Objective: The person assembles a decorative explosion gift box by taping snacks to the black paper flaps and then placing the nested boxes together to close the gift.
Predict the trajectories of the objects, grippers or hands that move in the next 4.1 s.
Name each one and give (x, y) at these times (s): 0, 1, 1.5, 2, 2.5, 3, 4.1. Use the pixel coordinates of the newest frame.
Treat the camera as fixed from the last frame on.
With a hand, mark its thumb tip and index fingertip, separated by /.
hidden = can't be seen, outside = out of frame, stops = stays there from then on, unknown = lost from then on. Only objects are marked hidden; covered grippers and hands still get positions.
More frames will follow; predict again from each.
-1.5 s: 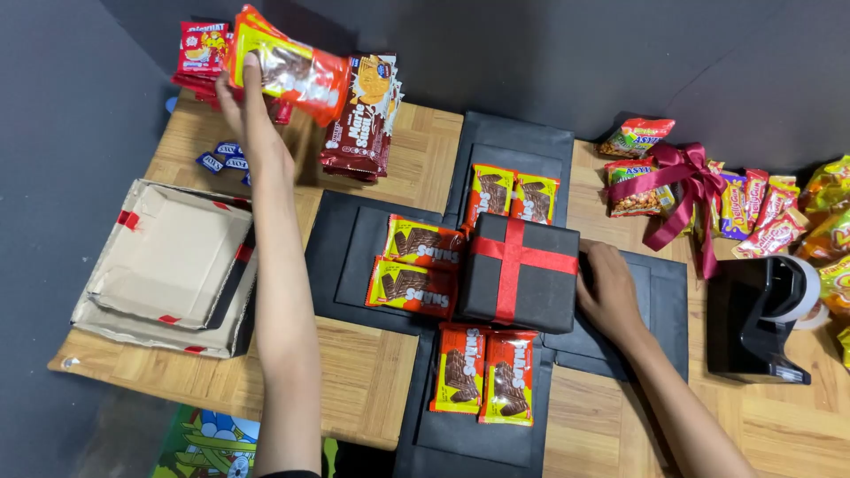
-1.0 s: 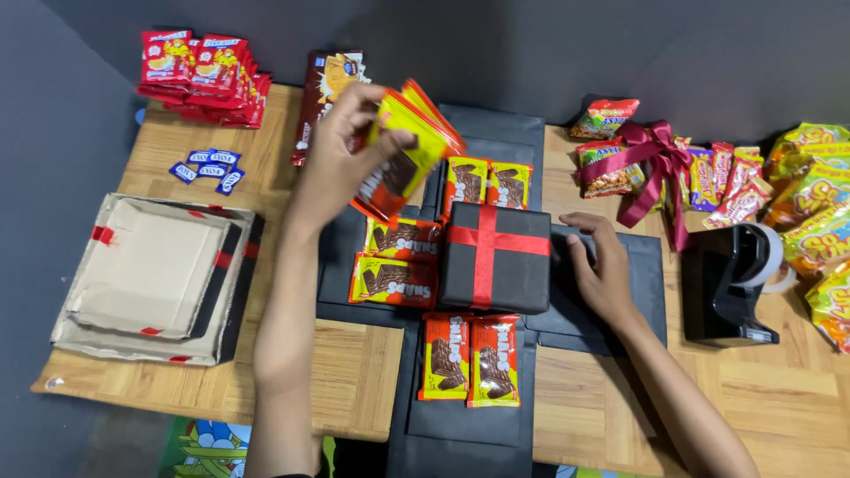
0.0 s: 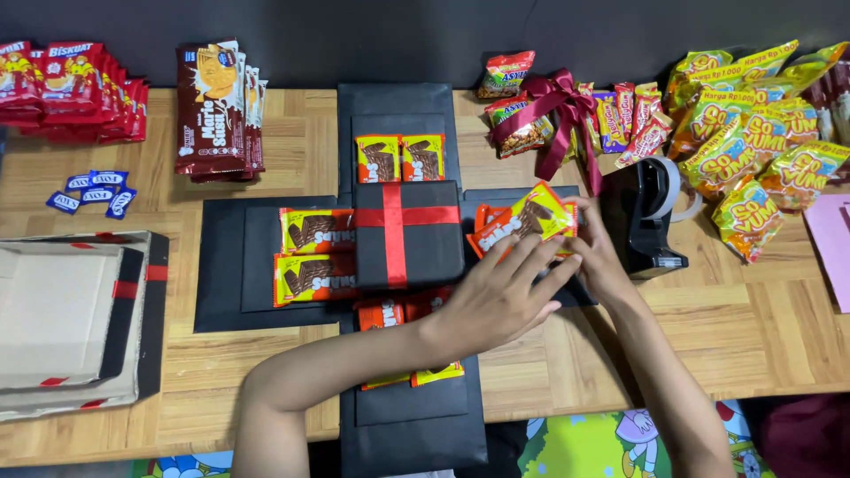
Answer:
orange and yellow Snaps packet: (526, 226) (519, 254) (514, 264) (500, 267) (499, 266) (502, 254) (501, 258)
orange and yellow Snaps packet: (511, 220) (523, 217) (494, 220) (485, 218) (485, 217) (495, 214) (495, 214)
left hand: (559, 296)/(579, 251) (511, 285)/(531, 255) (514, 291)/(530, 269) (521, 287)/(526, 274) (518, 286)/(524, 272) (510, 283)/(519, 271) (484, 313)/(479, 287)
right hand: (562, 236)/(566, 202) (555, 219)/(560, 180) (518, 223)/(518, 186) (480, 237)/(475, 206) (476, 233)/(474, 204) (515, 245)/(501, 233) (516, 282)/(505, 240)

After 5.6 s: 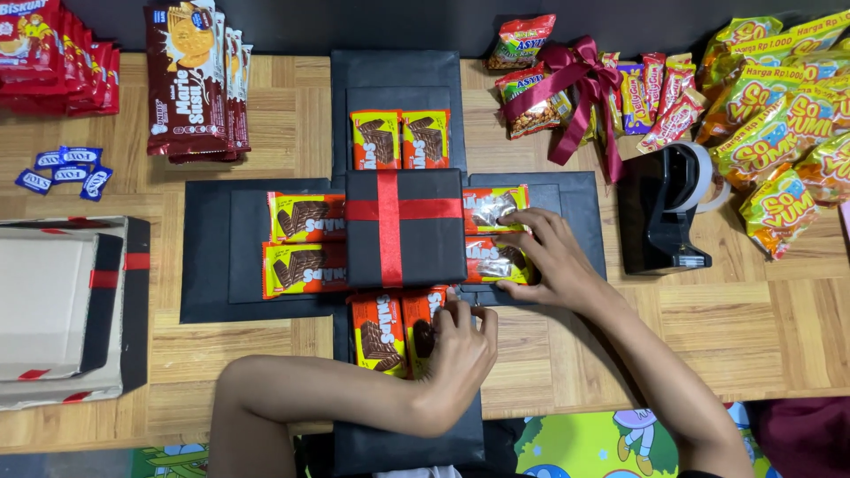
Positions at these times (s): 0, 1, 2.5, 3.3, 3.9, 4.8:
left hand: (472, 331)/(466, 310) (505, 274)/(499, 240) (496, 243)/(505, 210) (472, 241)/(472, 220) (478, 229)/(473, 216) (464, 242)/(461, 213)
right hand: (500, 285)/(500, 239) (508, 291)/(506, 223) (513, 270)/(505, 223) (512, 272)/(505, 222) (515, 266)/(508, 223) (700, 243)/(701, 244)

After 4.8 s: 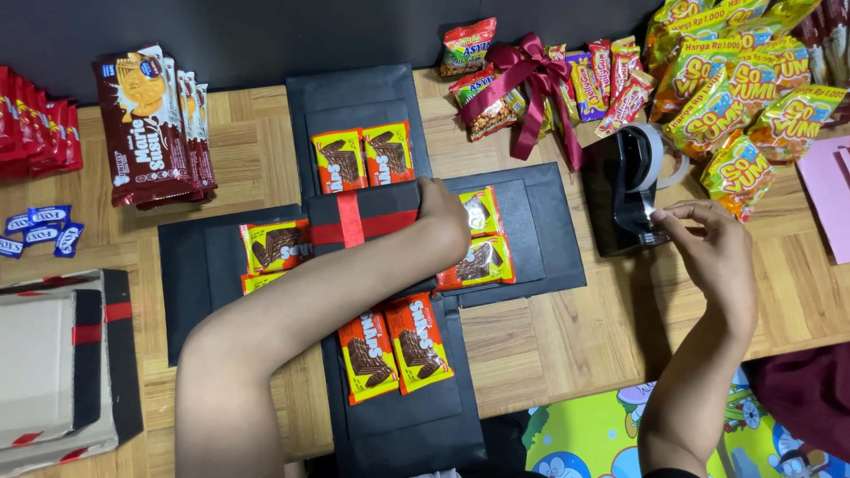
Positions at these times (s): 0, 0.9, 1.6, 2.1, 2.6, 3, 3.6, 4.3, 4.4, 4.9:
small piece of clear tape: (651, 211) (661, 253) (621, 271) (483, 240) (477, 240) (474, 237) hidden hidden hidden hidden
left hand: (441, 247)/(434, 219) (439, 249)/(435, 220) (434, 250)/(432, 222) (442, 237)/(441, 219) (455, 235)/(447, 215) (454, 231)/(446, 214) (452, 235)/(447, 217) (465, 230)/(448, 218) (467, 231)/(450, 218) (458, 230)/(447, 218)
right hand: (662, 218)/(664, 218) (664, 256)/(665, 261) (631, 274)/(622, 273) (485, 239)/(482, 236) (478, 240)/(478, 236) (475, 242)/(475, 233) (473, 246)/(475, 228) (476, 245)/(480, 236) (476, 244)/(477, 236) (476, 244)/(472, 223)

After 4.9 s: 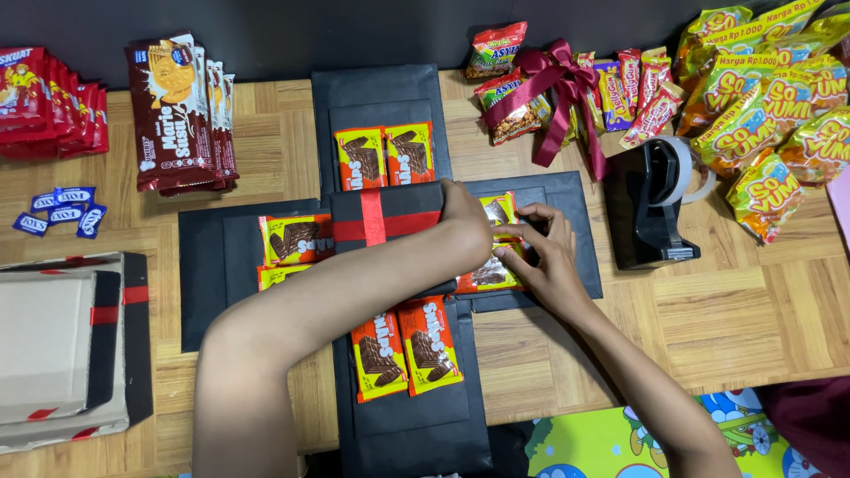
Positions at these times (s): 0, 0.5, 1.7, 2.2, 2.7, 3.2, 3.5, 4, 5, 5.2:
small piece of clear tape: hidden hidden hidden hidden hidden (684, 228) (690, 247) (678, 271) (502, 221) (479, 201)
left hand: (476, 234)/(465, 221) (469, 234)/(464, 219) (496, 264)/(487, 241) (494, 262)/(481, 239) (482, 273)/(476, 242) (481, 271)/(477, 240) (483, 271)/(477, 241) (480, 273)/(477, 241) (490, 271)/(479, 240) (494, 273)/(482, 241)
right hand: (494, 249)/(491, 228) (494, 253)/(491, 224) (497, 256)/(490, 225) (509, 250)/(502, 222) (685, 230)/(691, 227) (693, 228)/(693, 232) (701, 242)/(699, 251) (683, 272)/(680, 279) (507, 228)/(504, 218) (479, 204)/(478, 195)

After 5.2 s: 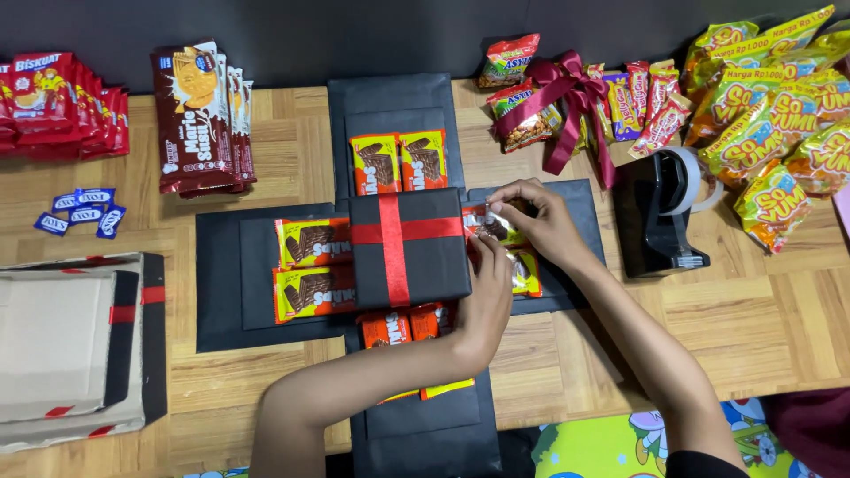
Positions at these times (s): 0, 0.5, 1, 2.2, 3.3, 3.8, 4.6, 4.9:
right hand: (489, 210)/(489, 201) (484, 209)/(482, 201) (480, 212)/(479, 197) (481, 210)/(478, 202) (486, 202)/(480, 199) (481, 202)/(482, 198) (483, 193)/(484, 196) (516, 202)/(502, 196)

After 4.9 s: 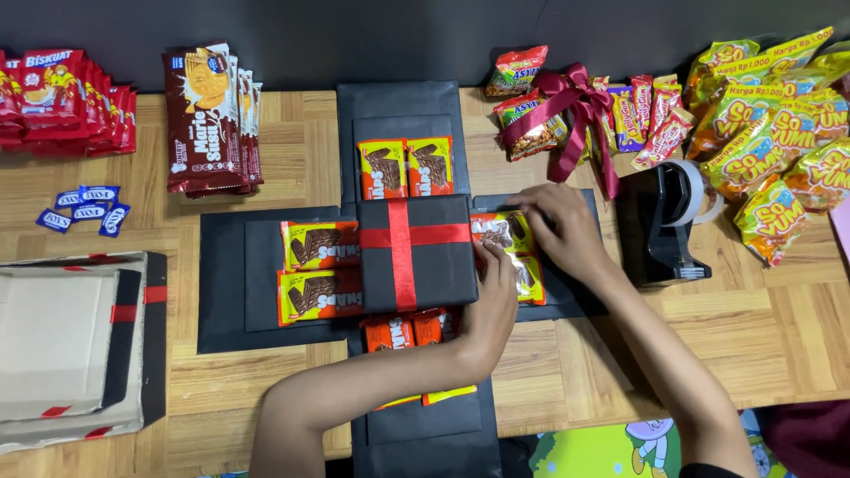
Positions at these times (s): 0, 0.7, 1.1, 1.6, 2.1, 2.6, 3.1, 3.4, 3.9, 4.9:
small piece of clear tape: hidden hidden (690, 247) (697, 248) (701, 260) (706, 280) (696, 290) (690, 290) (706, 305) (594, 311)
left hand: (508, 285)/(496, 253) (499, 285)/(493, 251) (500, 286)/(493, 254) (501, 287)/(494, 254) (501, 286)/(494, 253) (502, 286)/(493, 253) (500, 286)/(493, 255) (498, 286)/(492, 255) (496, 288)/(490, 256) (494, 321)/(494, 289)
right hand: (522, 209)/(508, 203) (702, 247)/(700, 250) (694, 252)/(697, 258) (704, 250)/(706, 256) (707, 266)/(713, 273) (708, 285)/(709, 293) (699, 291)/(693, 294) (692, 288)/(682, 297) (711, 310)/(703, 308) (601, 307)/(629, 270)

